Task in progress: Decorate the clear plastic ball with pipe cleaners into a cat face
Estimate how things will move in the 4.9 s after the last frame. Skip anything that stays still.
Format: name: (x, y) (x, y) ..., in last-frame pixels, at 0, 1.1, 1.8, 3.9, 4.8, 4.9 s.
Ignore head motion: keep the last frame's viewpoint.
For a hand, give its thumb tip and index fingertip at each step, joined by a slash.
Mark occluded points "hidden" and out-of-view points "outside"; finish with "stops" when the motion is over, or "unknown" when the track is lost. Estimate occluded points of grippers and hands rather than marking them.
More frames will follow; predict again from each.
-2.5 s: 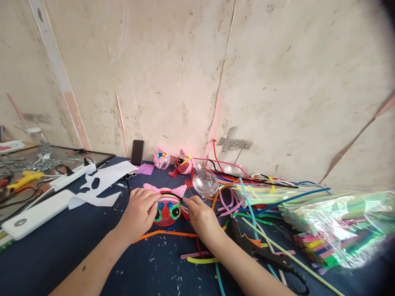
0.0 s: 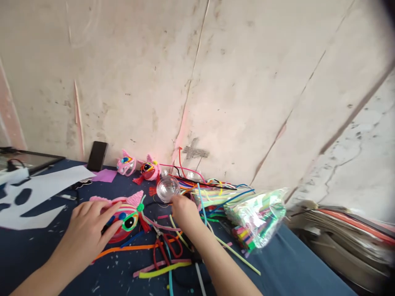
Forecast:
black pipe cleaner: (160, 204) (216, 154) (206, 183) stops
clear plastic ball shell: (167, 188) (167, 188) (168, 190) (160, 182) stops
right hand: (177, 204)/(170, 205) (224, 156)/(219, 155) (174, 204)/(172, 183) (181, 213)/(173, 208) (182, 187)/(184, 185) (182, 187)/(183, 187)

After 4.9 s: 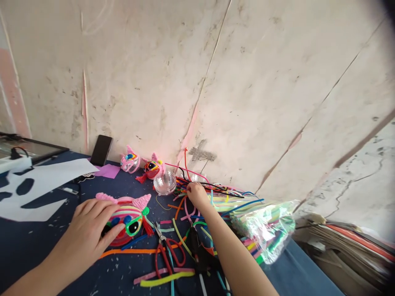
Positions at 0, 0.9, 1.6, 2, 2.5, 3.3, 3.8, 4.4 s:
short orange pipe cleaner: hidden (178, 195) (152, 191) (123, 205) (126, 203) stops
left hand: (121, 225)/(121, 209) (122, 225)/(122, 210) (121, 223)/(125, 209) (117, 223)/(126, 212) (117, 221)/(125, 211) (115, 218)/(125, 207) (102, 211)/(115, 206) (103, 217)/(125, 206)
right hand: (186, 189)/(187, 189) (183, 196)/(179, 197) (157, 195)/(154, 198) (133, 202)/(131, 207) (137, 202)/(133, 206) (139, 205)/(131, 203) (141, 204)/(130, 205) (138, 204)/(130, 209)

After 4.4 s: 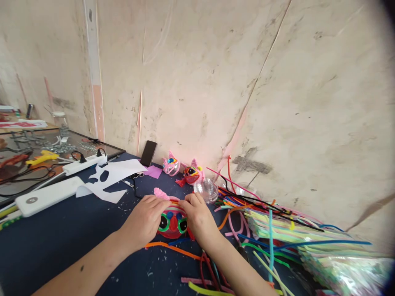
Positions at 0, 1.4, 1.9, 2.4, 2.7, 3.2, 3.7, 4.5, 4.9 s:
left hand: (159, 210)/(175, 204) (161, 213)/(177, 207) (163, 213)/(179, 208) (160, 210)/(172, 205) (159, 209)/(171, 205) (158, 207)/(169, 205) (154, 208)/(167, 207) (153, 198)/(161, 194) (154, 189)/(149, 185)
right hand: (185, 205)/(177, 208) (192, 213)/(181, 202) (190, 215)/(179, 202) (189, 216)/(179, 205) (190, 214)/(179, 206) (191, 217)/(181, 208) (189, 216)/(180, 209) (190, 221)/(178, 209) (190, 224)/(178, 208)

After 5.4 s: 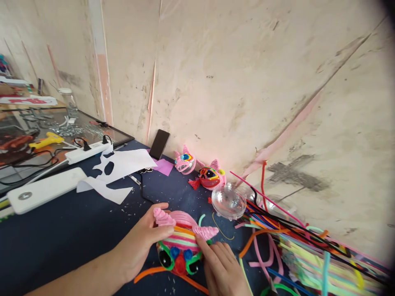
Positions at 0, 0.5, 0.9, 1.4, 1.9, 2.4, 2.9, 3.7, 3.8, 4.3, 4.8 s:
pink pipe-cleaner cat head with green eyes: (180, 243) (181, 244) (183, 247) (181, 249) (183, 251) (187, 250) (188, 250) (185, 248) stops
short orange pipe cleaner: (183, 231) (185, 233) (186, 238) (183, 239) (185, 240) (191, 237) (190, 238) (186, 236) stops
left hand: (172, 224)/(168, 206) (172, 223)/(170, 212) (174, 229)/(173, 216) (170, 226)/(175, 222) (174, 232)/(174, 221) (175, 229)/(173, 220) (177, 229)/(173, 218) (173, 227)/(175, 219) (174, 228)/(175, 221) (176, 230)/(174, 223) (177, 232)/(173, 224)
right hand: (209, 255)/(198, 232) (209, 257)/(198, 236) (208, 257)/(194, 239) (205, 255)/(192, 240) (207, 258)/(192, 242) (231, 252)/(218, 242) (214, 259)/(201, 240) (209, 264)/(197, 240) (208, 264)/(195, 241) (207, 263)/(195, 237) (207, 264)/(196, 237)

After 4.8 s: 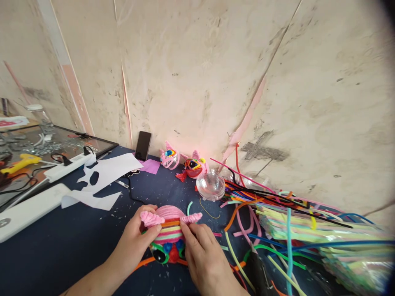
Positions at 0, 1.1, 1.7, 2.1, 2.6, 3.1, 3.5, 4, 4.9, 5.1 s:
left hand: (161, 222)/(158, 216) (157, 229)/(159, 213) (159, 228)/(158, 220) (160, 226)/(159, 218) (155, 237)/(159, 222) (159, 226)/(161, 215) stops
right hand: (190, 242)/(178, 222) (189, 244)/(176, 226) (191, 245)/(177, 227) (191, 241)/(178, 223) (190, 242)/(178, 227) (190, 244)/(179, 228) (189, 244)/(178, 228) (189, 245)/(178, 229) (194, 246)/(183, 230) (193, 246)/(181, 229)

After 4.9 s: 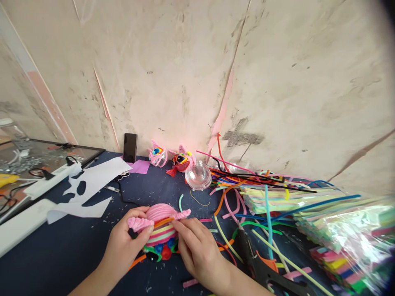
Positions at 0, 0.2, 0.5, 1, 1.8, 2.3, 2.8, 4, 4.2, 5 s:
short orange pipe cleaner: (162, 222) (162, 223) (162, 224) (161, 225) (159, 226) (160, 228) (157, 229) (160, 229) (161, 228) (164, 225)
left hand: (150, 223)/(146, 221) (151, 224)/(147, 220) (151, 224)/(148, 221) (147, 228)/(149, 221) (153, 224)/(144, 222) (155, 225)/(146, 222) (136, 216)/(146, 220) (149, 227)/(149, 221) (152, 230)/(149, 221) (153, 224)/(150, 218)
right hand: (182, 235)/(170, 222) (182, 235)/(169, 222) (180, 234)/(168, 223) (179, 234)/(167, 224) (173, 249)/(162, 236) (166, 249)/(161, 229) (169, 244)/(163, 227) (173, 239)/(166, 226) stops

